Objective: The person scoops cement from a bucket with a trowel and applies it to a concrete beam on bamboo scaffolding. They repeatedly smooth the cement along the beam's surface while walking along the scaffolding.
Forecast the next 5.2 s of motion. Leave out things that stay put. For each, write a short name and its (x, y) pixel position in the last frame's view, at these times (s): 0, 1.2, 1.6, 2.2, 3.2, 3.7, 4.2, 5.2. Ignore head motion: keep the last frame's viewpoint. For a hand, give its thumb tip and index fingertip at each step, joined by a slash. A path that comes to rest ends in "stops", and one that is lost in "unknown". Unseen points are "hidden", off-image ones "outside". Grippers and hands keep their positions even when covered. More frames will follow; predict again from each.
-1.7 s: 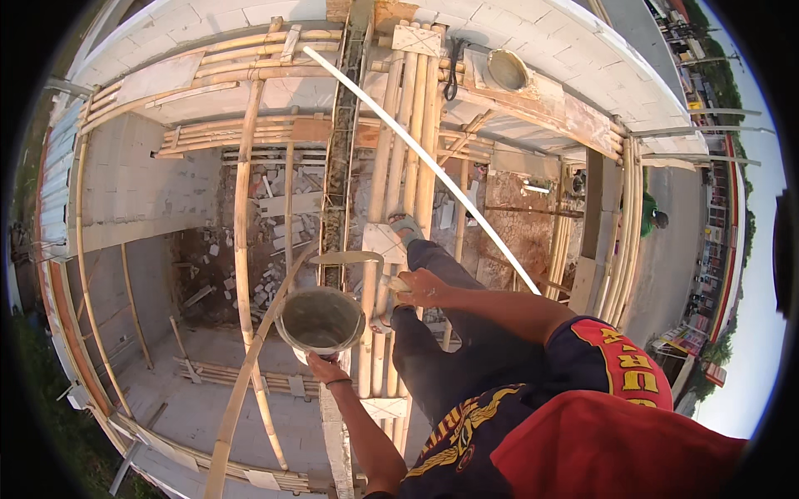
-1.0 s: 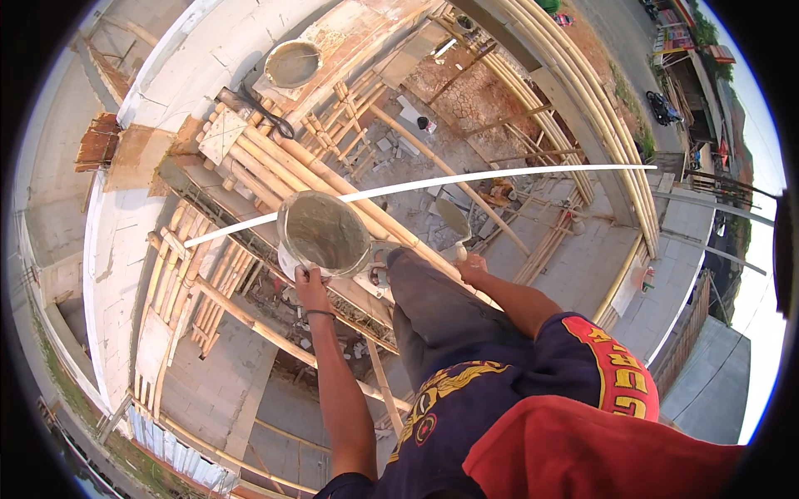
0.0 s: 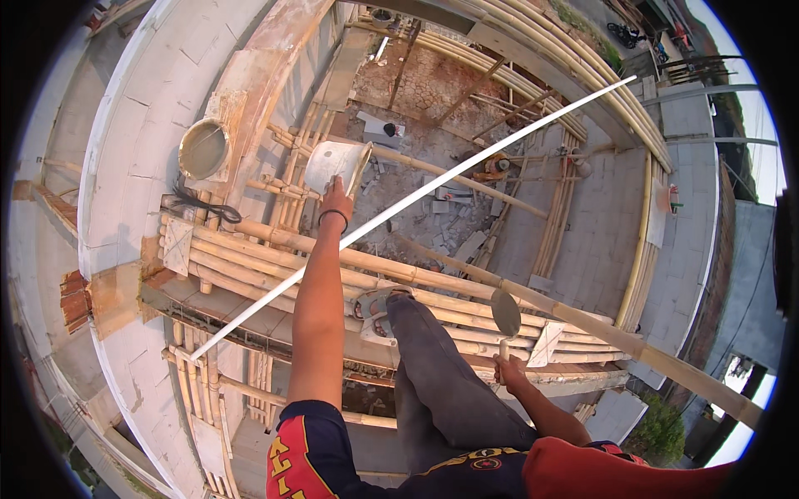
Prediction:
white cement-stained bucket: (204, 150) (204, 150) (204, 150) (204, 150) (206, 159) (223, 276) (342, 398) (469, 392)
round-bladed trowel with wooden handle: (506, 317) (459, 282) (407, 254) (209, 135) (211, 122) (177, 239) (323, 404) (515, 420)
left hand: (350, 196)/(339, 178) (420, 420)/(422, 418) (426, 431)/(433, 429) (381, 432)/(389, 430) (420, 421)/(429, 420) (370, 354)/(373, 348) (394, 362)/(389, 347) (496, 365)/(486, 374)
right hand: (495, 355)/(498, 361) (464, 321)/(475, 327) (417, 298)/(428, 300) (221, 172)/(223, 173) (198, 135)/(201, 135) (209, 257)/(212, 256) (344, 400)/(341, 394) (500, 408)/(492, 405)

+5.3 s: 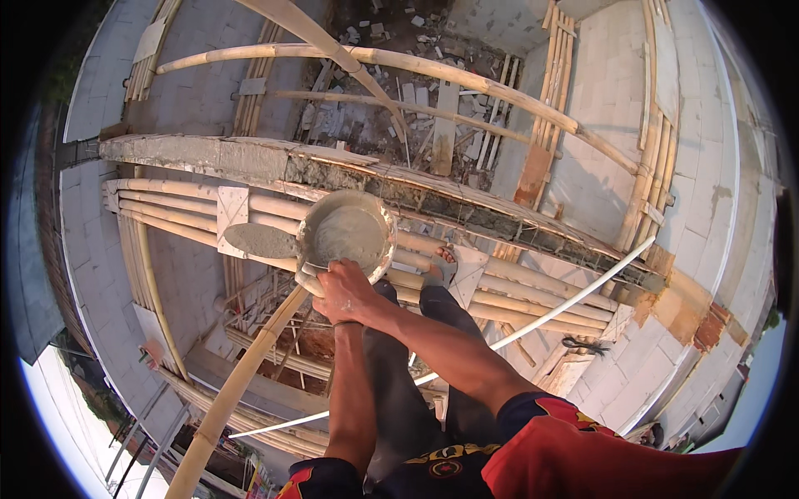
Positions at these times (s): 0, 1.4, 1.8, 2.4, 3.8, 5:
white cement-stained bucket: (347, 238) (302, 215) (300, 214) (302, 216) (328, 225) (346, 227)
round-bladed trowel with wooden handle: (266, 242) (308, 204) (305, 210) (308, 217) (340, 203) (365, 206)
left hand: (324, 289)/(334, 278) (291, 232)/(291, 239) (286, 230)/(286, 236) (291, 234)/(293, 237) (315, 244)/(319, 245) (334, 245)/(335, 249)
right hand: (319, 302)/(327, 286) (329, 213)/(334, 206) (333, 200)/(339, 195) (336, 206)/(343, 201) (373, 209)/(380, 203) (398, 217)/(404, 210)

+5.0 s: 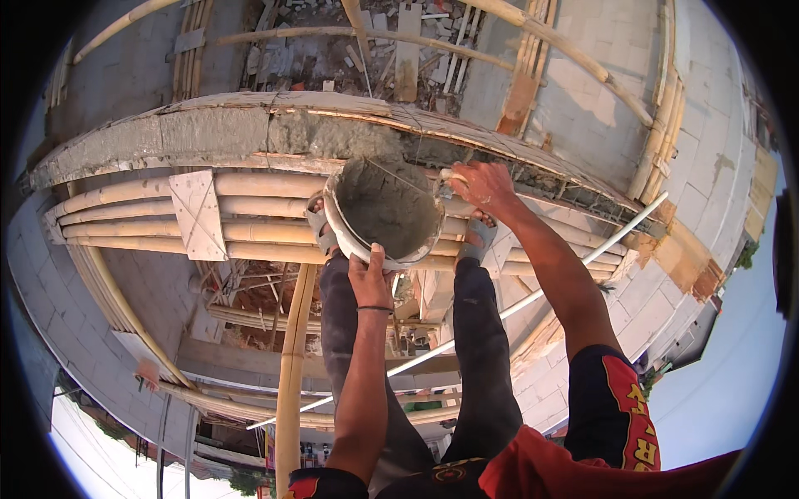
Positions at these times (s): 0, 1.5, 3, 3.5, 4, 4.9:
white cement-stained bucket: (383, 212) (416, 212) (437, 215) (467, 223) (460, 227) (491, 241)
round-bladed trowel with wooden handle: (399, 175) (417, 186) (477, 179) (468, 202) (455, 227) (480, 245)
left hand: (377, 244)/(375, 247) (406, 244)/(403, 246) (427, 247)/(418, 248) (455, 264)/(442, 255) (437, 269)/(430, 255) (470, 283)/(461, 267)
right hand: (451, 189)/(454, 178) (454, 201)/(453, 188) (507, 190)/(511, 181) (491, 230)/(494, 224) (504, 246)/(502, 231) (517, 245)/(521, 243)

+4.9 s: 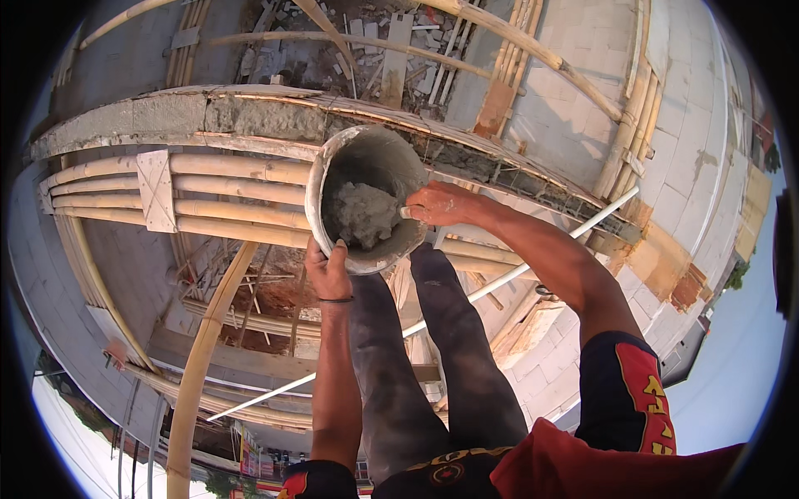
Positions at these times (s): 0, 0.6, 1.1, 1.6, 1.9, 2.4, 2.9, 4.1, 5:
white cement-stained bucket: (367, 200) (342, 191) (337, 189) (344, 180) (355, 181) (334, 194) (322, 196) (350, 181) (340, 194)
round-bladed trowel with wooden handle: (371, 212) (399, 142) (420, 154) (377, 168) (370, 192) (383, 181) (421, 170) (380, 185) (352, 214)
left hand: (341, 242)/(334, 226) (338, 224)/(328, 219) (333, 223)/(325, 222) (356, 219)/(350, 230) (343, 230)/(334, 237) (326, 227)/(317, 220) (315, 236)/(307, 231) (340, 217)/(336, 226) (313, 237)/(308, 227)
right hand: (410, 212)/(421, 214) (431, 174)/(432, 162) (434, 193)/(441, 175) (398, 185)/(396, 167) (410, 194)/(408, 189) (438, 206)/(427, 191) (439, 206)/(445, 184) (418, 206)/(413, 186) (416, 240)/(409, 236)

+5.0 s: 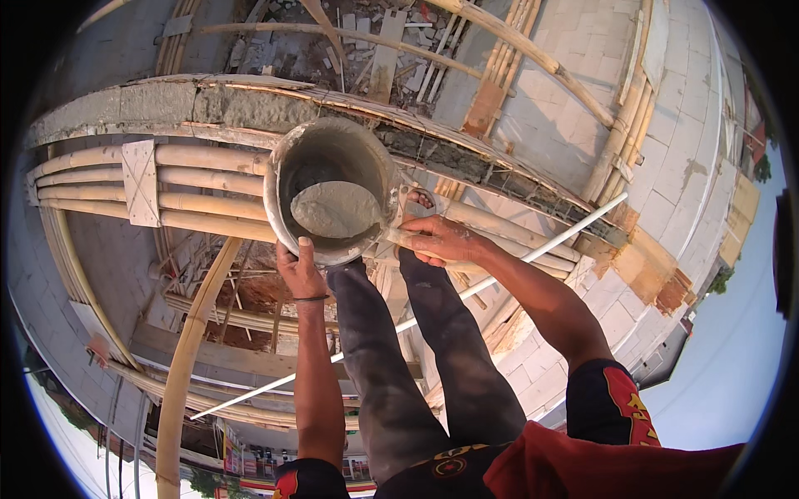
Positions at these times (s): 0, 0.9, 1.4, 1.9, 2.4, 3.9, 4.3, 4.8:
white cement-stained bucket: (332, 191) (345, 189) (336, 191) (346, 186) (342, 197) (183, 239) stops
round-bladed trowel with wooden handle: (343, 212) (357, 173) (338, 178) (345, 170) (356, 172) (265, 116) (240, 124) (214, 127)
left hand: (303, 236)/(298, 225) (327, 239)/(324, 225) (302, 238)/(300, 227) (317, 233)/(315, 223) (322, 231)/(320, 233) (180, 275)/(178, 273) (174, 267)/(175, 267) (173, 270)/(175, 269)
right hand: (410, 241)/(402, 237) (367, 212)/(371, 203) (397, 209)/(383, 186) (395, 215)/(385, 185) (389, 204)/(391, 195) (288, 160)/(298, 145) (235, 165)/(244, 167) (212, 171)/(226, 165)

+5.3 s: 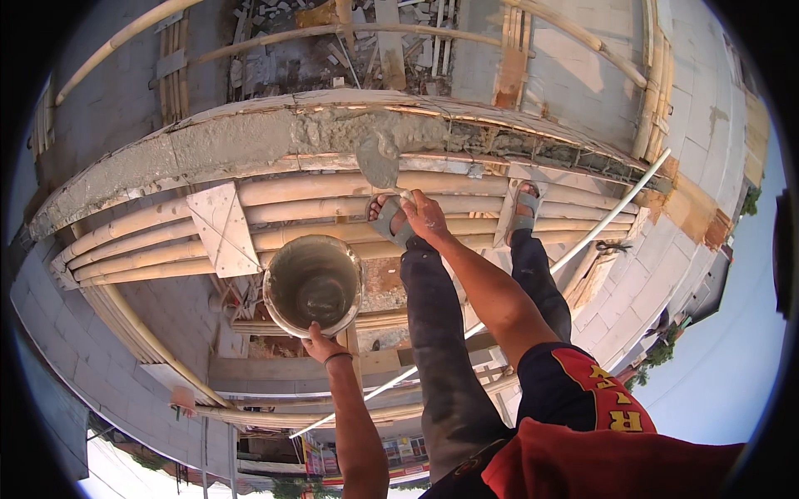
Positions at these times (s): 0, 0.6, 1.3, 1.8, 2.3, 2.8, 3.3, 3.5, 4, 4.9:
white cement-stained bucket: (312, 286) (318, 277) (311, 277) (316, 285) (316, 278) (323, 278) stops
round-bladed trowel with wooden handle: (380, 163) (336, 145) (441, 146) (294, 146) (421, 148) (342, 150) (447, 152) (375, 160) (429, 162) (426, 150)
right hand: (403, 203)/(412, 198) (359, 192)/(360, 197) (435, 187)/(425, 194) (303, 195)/(318, 184) (415, 192)/(425, 189) (358, 192)/(366, 185) (439, 197)/(449, 192) (396, 202)/(406, 194) (435, 205)/(443, 206) (418, 190)/(425, 191)

